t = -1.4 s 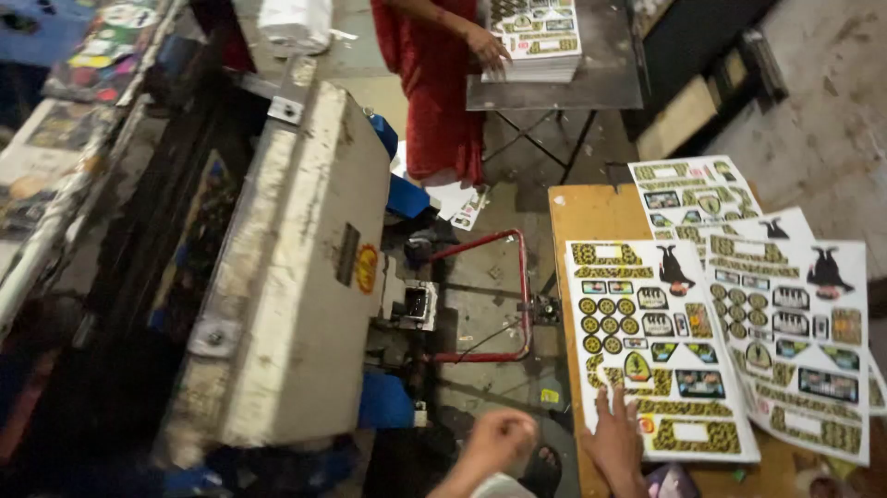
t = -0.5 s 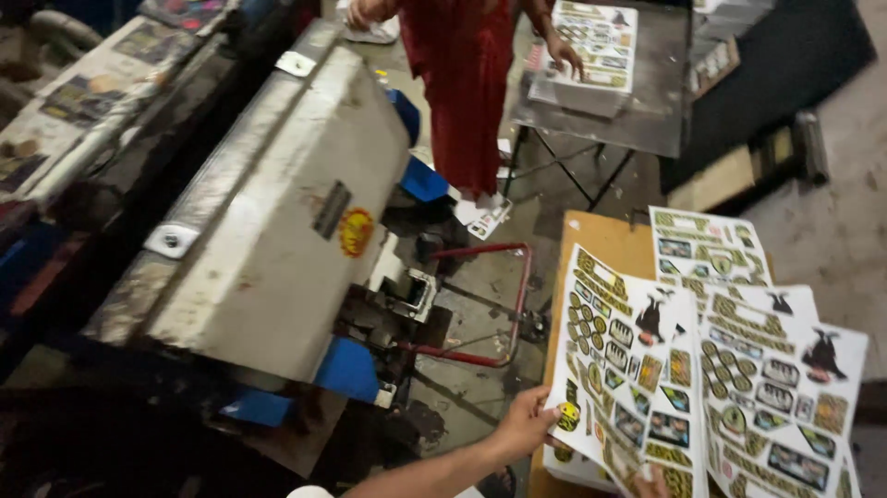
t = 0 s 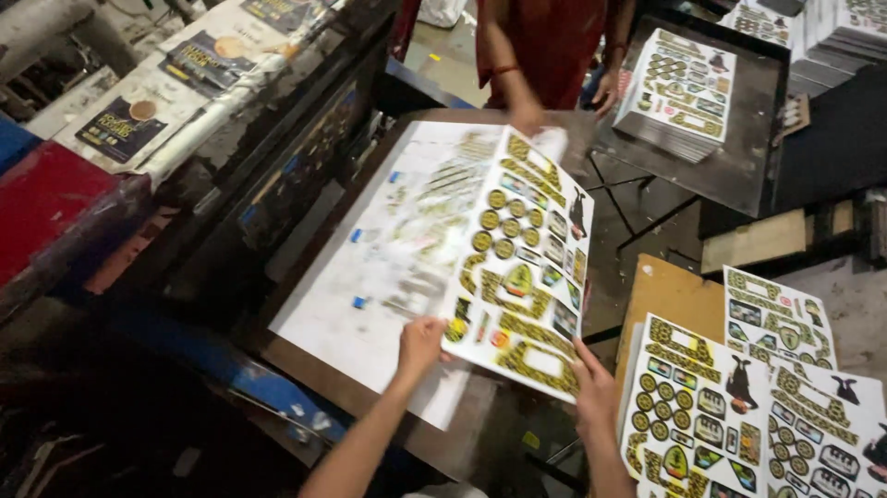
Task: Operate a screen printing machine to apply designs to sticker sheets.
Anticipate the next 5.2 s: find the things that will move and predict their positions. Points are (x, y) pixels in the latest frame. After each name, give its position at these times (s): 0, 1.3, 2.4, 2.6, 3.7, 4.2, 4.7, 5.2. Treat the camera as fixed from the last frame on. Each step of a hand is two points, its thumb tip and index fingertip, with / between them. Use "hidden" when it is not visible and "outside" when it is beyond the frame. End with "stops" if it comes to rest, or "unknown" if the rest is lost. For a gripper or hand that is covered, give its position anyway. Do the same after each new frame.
yellow printed sticker sheet: (524, 260) hidden (700, 86) (700, 86) (700, 86) (700, 86) (700, 86) hidden
yellow printed sticker sheet: (693, 422) (685, 442) (579, 282) (491, 243) hidden hidden (382, 213) (382, 213)
yellow printed sticker sheet: hidden hidden (694, 426) (694, 426) (694, 426) (696, 437) (626, 363) (452, 231)
left hand: (447, 322)/(453, 333) outside (511, 352)/(522, 363) (411, 288)/(408, 296) outside (648, 492)/(652, 487) (561, 388)/(570, 399) (377, 257)/(374, 259)
right hand: (573, 365)/(576, 343) (608, 493)/(620, 473) (627, 394)/(620, 374) (523, 326)/(530, 306) (599, 479)/(619, 454) outside unknown

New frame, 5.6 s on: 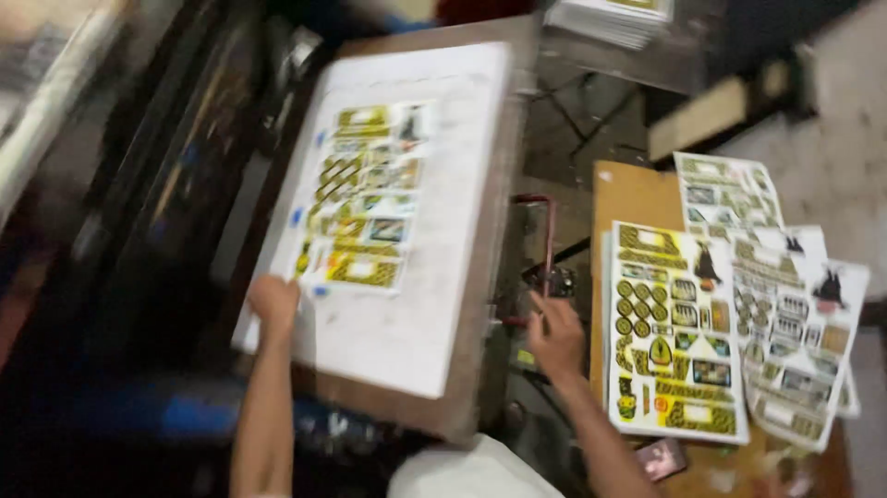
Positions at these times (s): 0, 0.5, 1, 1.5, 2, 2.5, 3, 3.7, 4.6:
yellow printed sticker sheet: (360, 196) hidden hidden hidden (557, 145) (557, 145) hidden hidden hidden
yellow printed sticker sheet: (674, 329) (674, 329) (673, 355) (670, 348) (461, 252) (376, 256) hidden hidden (629, 144)
yellow printed sticker sheet: hidden hidden hidden hidden (687, 408) (687, 408) (687, 408) (688, 388) (449, 268)
left hand: (296, 288)/(285, 290) (573, 446)/(571, 441) (641, 455)/(636, 455) (688, 430)/(684, 400) (376, 315)/(377, 320) (312, 336)/(302, 336) outside/(575, 495) (681, 483)/(679, 466) (364, 322)/(359, 327)
right hand: (538, 327)/(537, 305) (611, 448)/(629, 424) outside (715, 454)/(724, 440) (495, 343)/(503, 318) (542, 394)/(539, 367) (609, 471)/(630, 445) outside/(759, 497) (479, 363)/(486, 337)

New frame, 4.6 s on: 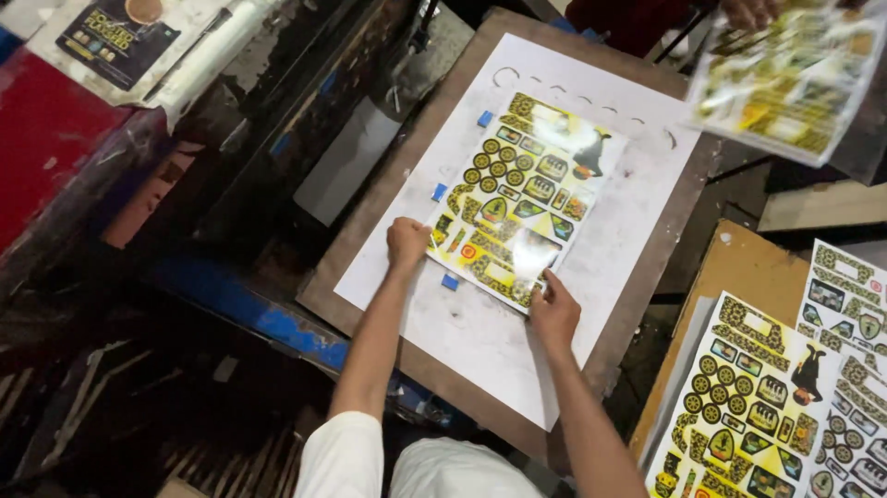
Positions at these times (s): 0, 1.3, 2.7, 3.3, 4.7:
yellow printed sticker sheet: (524, 201) hidden (819, 63) (819, 63) hidden
yellow printed sticker sheet: (741, 415) (799, 421) (469, 182) hidden (444, 189)
left hand: (430, 230)/(424, 234) (644, 447)/(645, 439) (366, 226)/(359, 227) (548, 489)/(546, 465) unknown
right hand: (535, 292)/(550, 269) (679, 458)/(708, 443) (511, 286)/(517, 263) (605, 441)/(646, 422) (618, 453)/(649, 430)

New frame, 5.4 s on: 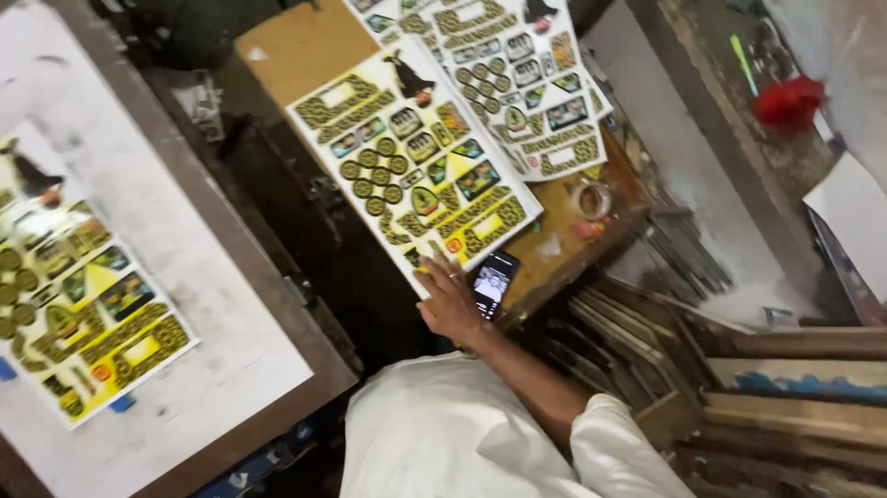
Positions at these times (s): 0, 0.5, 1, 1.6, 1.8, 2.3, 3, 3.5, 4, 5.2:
right hand: (423, 306)/(422, 271) (474, 203)/(480, 172) (481, 203)/(485, 172) (484, 207)/(487, 175) (482, 204)/(485, 172) (484, 205)/(485, 170) (483, 204)/(486, 170) (483, 203)/(484, 170) (480, 200)/(481, 167) (485, 205)/(485, 174)

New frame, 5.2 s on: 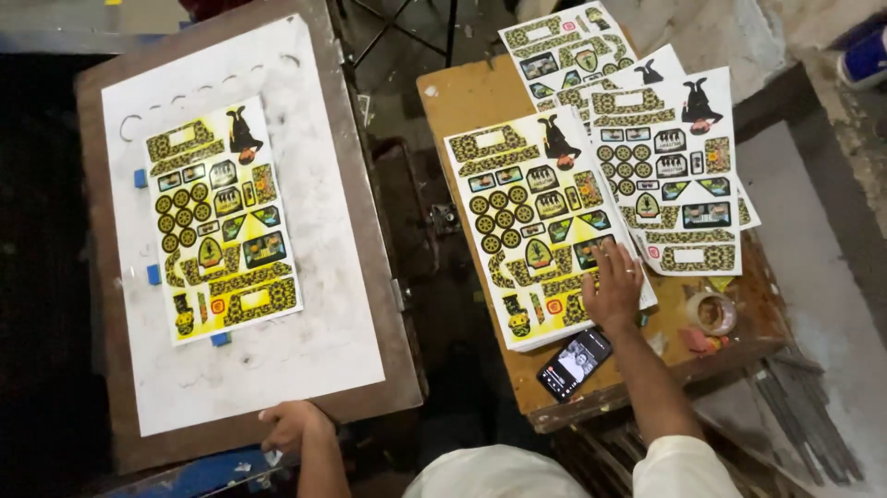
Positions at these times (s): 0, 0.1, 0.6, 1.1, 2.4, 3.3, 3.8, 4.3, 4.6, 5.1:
left hand: (258, 414)/(267, 448) (260, 421)/(272, 447) (237, 422)/(254, 443) (235, 426)/(238, 456) (238, 418)/(246, 444) (244, 410)/(254, 438) unknown
right hand: (587, 276)/(596, 247) (583, 277)/(594, 248) (575, 269)/(585, 239) (579, 270)/(586, 238) (582, 266)/(588, 235) (584, 267)/(589, 236) (580, 266)/(588, 235) (580, 271)/(588, 239) (594, 242)/(616, 216) (608, 213)/(610, 193)

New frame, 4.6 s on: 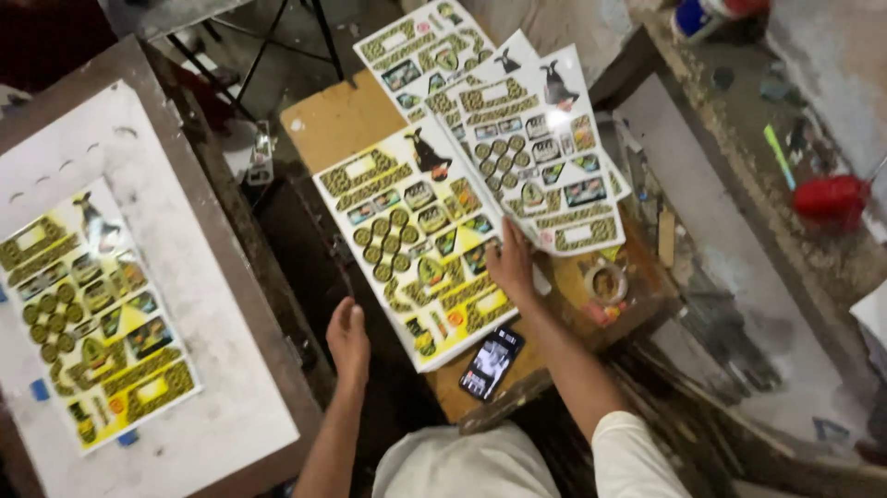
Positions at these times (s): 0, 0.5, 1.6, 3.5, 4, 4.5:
stack of yellow sticker sheets: (423, 242) (430, 254) (439, 252) (441, 241) (445, 241) (447, 233)
left hand: (351, 309)/(347, 300) (376, 269)/(373, 271) (390, 295)/(384, 293) (427, 342)/(412, 343) (427, 345)/(410, 345) (436, 339)/(421, 343)
right hand: (489, 245)/(504, 215) (498, 213)/(499, 192) (497, 237)/(499, 211) unknown

